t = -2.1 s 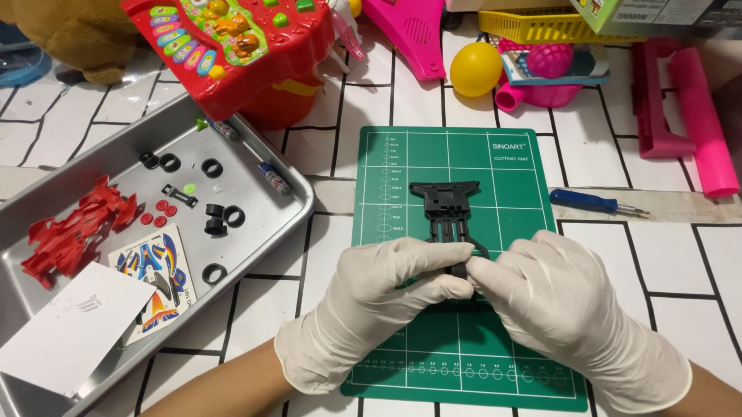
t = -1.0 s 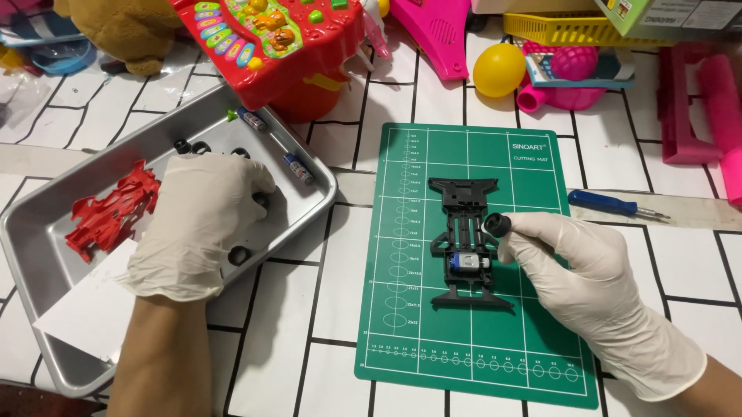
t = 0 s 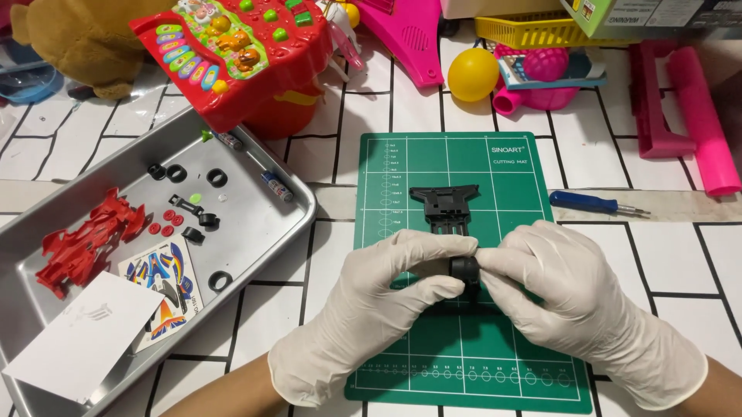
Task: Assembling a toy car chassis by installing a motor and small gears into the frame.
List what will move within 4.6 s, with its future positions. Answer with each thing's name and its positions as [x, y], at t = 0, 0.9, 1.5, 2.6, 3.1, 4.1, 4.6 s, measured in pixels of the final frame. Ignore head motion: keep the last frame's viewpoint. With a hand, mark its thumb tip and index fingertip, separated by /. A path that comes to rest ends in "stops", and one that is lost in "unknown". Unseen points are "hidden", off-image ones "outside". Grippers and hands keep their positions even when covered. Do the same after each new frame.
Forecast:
black wheel on metal axle: [470, 269] [467, 279] [465, 284] [466, 286] [466, 291] [464, 286] [460, 285]
black rubber tire: [459, 270] [459, 279] [457, 283] [460, 286] [460, 289] [457, 285] [454, 283]
left hand: [460, 288]/[468, 247] [463, 302]/[463, 257] [461, 309]/[459, 257] [465, 310]/[461, 262] [466, 311]/[463, 266] [462, 309]/[456, 261] [461, 305]/[456, 260]
right hand: [485, 266]/[481, 252] [485, 281]/[479, 269] [483, 283]/[476, 272] [481, 287]/[476, 277] [481, 292]/[479, 281] [480, 287]/[476, 277] [479, 281]/[471, 272]

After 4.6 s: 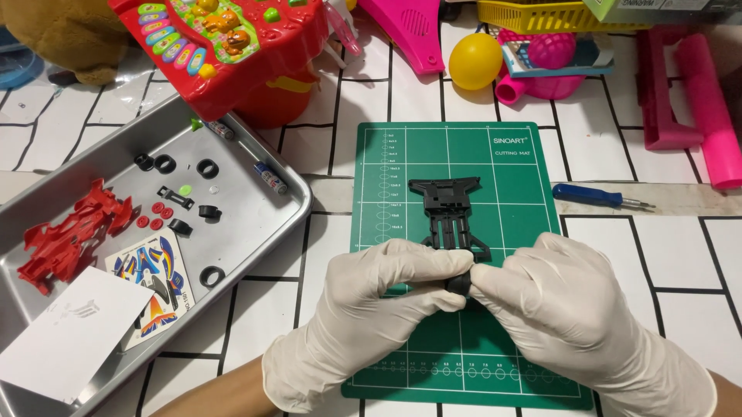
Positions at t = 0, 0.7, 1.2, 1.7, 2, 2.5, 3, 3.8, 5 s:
left hand: [464, 305]/[459, 258] [465, 310]/[461, 260] [461, 305]/[457, 258] [457, 296]/[458, 248] [447, 293]/[453, 266] [450, 309]/[456, 278] [444, 294]/[455, 273] [448, 285]/[460, 274] [455, 291]/[459, 243]
right hand: [482, 279]/[474, 270] [480, 288]/[475, 277] [480, 278]/[469, 268] [481, 279]/[475, 267] [475, 287]/[470, 274] [476, 294]/[475, 284] [475, 295]/[471, 284] [473, 295]/[469, 285] [470, 276]/[470, 263]

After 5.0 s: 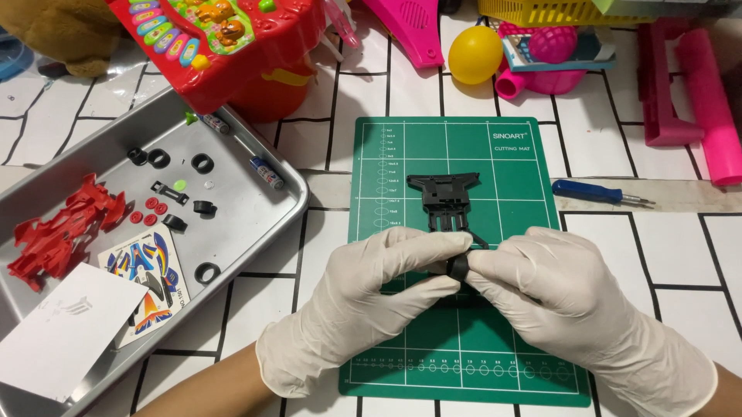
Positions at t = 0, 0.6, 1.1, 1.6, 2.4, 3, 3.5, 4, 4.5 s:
black wheel on metal axle: [459, 268] [456, 265] [452, 257] [464, 274] [511, 251] [526, 257] [537, 264] [526, 272] [516, 276]
black rubber tire: [458, 268] [454, 265] [447, 257] [462, 274] [515, 251] [529, 257] [543, 264] hidden hidden
black wheel with tire: [204, 207] [204, 207] [204, 207] [204, 207] [204, 207] [204, 207] [228, 193] [255, 183] [255, 183]
left hand: [456, 289]/[460, 240] [449, 279]/[464, 241] [450, 275]/[457, 236] [461, 302]/[465, 249] [172, 188]/[188, 160] [177, 204]/[205, 185] [195, 174]/[187, 169] [438, 277]/[467, 266] [480, 271]/[478, 272]
right hand: [470, 274]/[471, 260] [471, 269]/[477, 265] [484, 268]/[484, 259] [479, 274]/[479, 265] [501, 263]/[494, 259] [514, 264]/[504, 264] [537, 270]/[510, 250] [545, 274]/[537, 274] [532, 277]/[540, 277]

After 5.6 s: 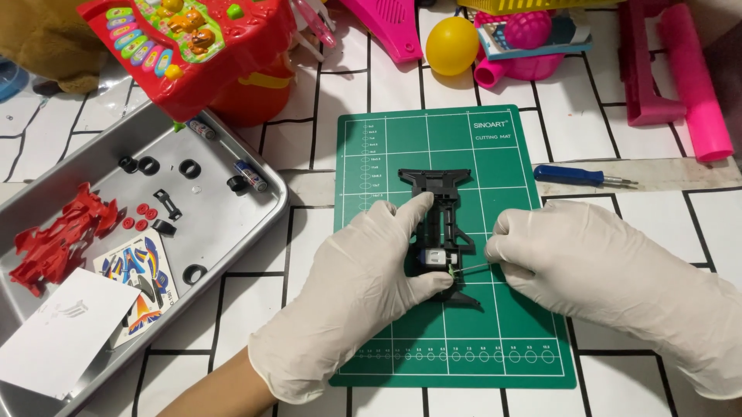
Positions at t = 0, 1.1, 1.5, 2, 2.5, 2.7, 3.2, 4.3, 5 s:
black toy car chassis: [437, 232] [404, 212] [401, 211] [401, 212] [403, 214] [404, 215] [400, 210] [405, 213] [408, 217]
black wheel on metal axle: [489, 266] [478, 254] [454, 253] [450, 258] [444, 263] [441, 263] [438, 259] [438, 263] [435, 265]
small light green gear: [451, 273] [432, 255] [430, 256] hidden hidden hidden hidden hidden hidden
left hand: [448, 283]/[428, 198] [430, 268]/[421, 208] [430, 261]/[425, 200] [431, 259]/[422, 196] [429, 257]/[423, 206] [426, 253]/[413, 189] [422, 256]/[419, 196] [426, 259]/[415, 197] [424, 265]/[419, 217]
right hand: [514, 259]/[518, 261] [488, 253]/[476, 250] [500, 250]/[455, 242] [471, 258]/[454, 252] [474, 259]/[461, 255] [471, 260]/[450, 252] [466, 260]/[445, 252] [461, 264]/[448, 258] [448, 266]/[439, 263]

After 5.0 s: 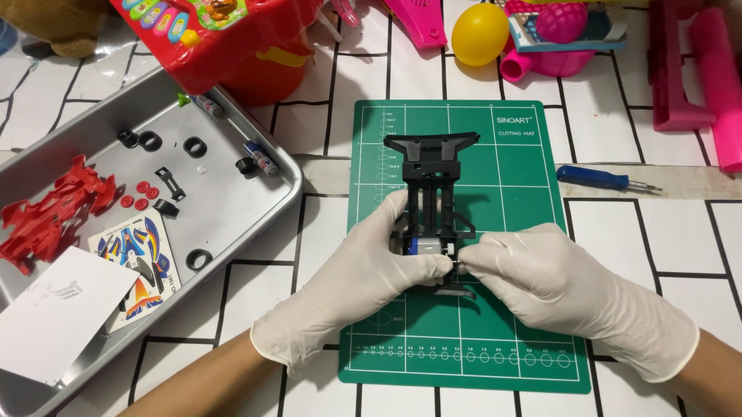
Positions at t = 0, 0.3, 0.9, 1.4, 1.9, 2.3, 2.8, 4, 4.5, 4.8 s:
left hand: [449, 263]/[442, 212] [449, 260]/[444, 208] [445, 258]/[441, 203] [446, 261]/[439, 216] [442, 261]/[437, 219] [447, 266]/[437, 228] [445, 266]/[435, 229] [443, 263]/[433, 201] [440, 264]/[417, 194] [440, 267]/[432, 214]
right hand: [470, 265]/[461, 262] [475, 262]/[462, 262] [467, 261]/[453, 258] [475, 258]/[458, 250] [470, 266]/[456, 260] [466, 269]/[454, 267] [472, 263]/[472, 272] [461, 263]/[448, 255] [463, 266]/[447, 267] [472, 262]/[451, 262]

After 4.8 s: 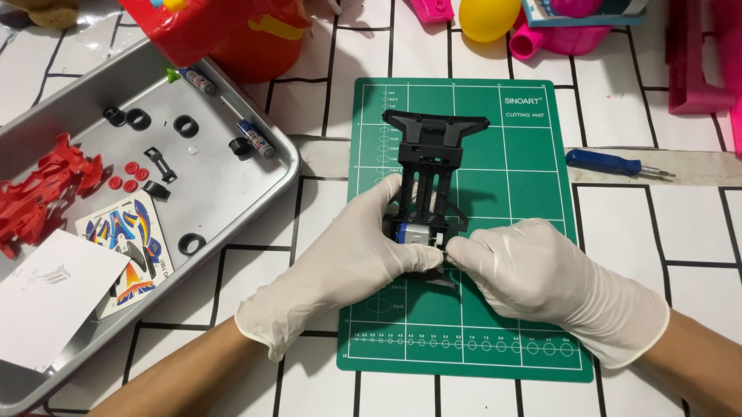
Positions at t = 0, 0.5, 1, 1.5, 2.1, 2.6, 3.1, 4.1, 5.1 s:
black toy car chassis: [425, 196] [426, 196] [425, 191] [427, 194] [419, 183] [410, 176] [406, 173] [403, 174] [400, 172]
black wheel on metal axle: hidden hidden hidden hidden [518, 224] [508, 207] [511, 208] [503, 215] [498, 218]
black rubber tire: hidden hidden hidden hidden [521, 224] [511, 205] [514, 208] [506, 215] [500, 218]
left hand: [446, 254]/[437, 198] [450, 254]/[442, 190] [450, 248]/[441, 197] [453, 253]/[441, 203] [439, 215]/[436, 189] [439, 222]/[425, 179] [440, 225]/[426, 173] [433, 229]/[419, 175] [433, 226]/[421, 175]
right hand: [478, 249]/[456, 248] [455, 254]/[451, 255] [458, 246]/[457, 245] [458, 251]/[459, 252] [493, 246]/[476, 224] [506, 219]/[488, 198] [511, 228]/[503, 199] [507, 236]/[495, 202] [500, 234]/[491, 205]

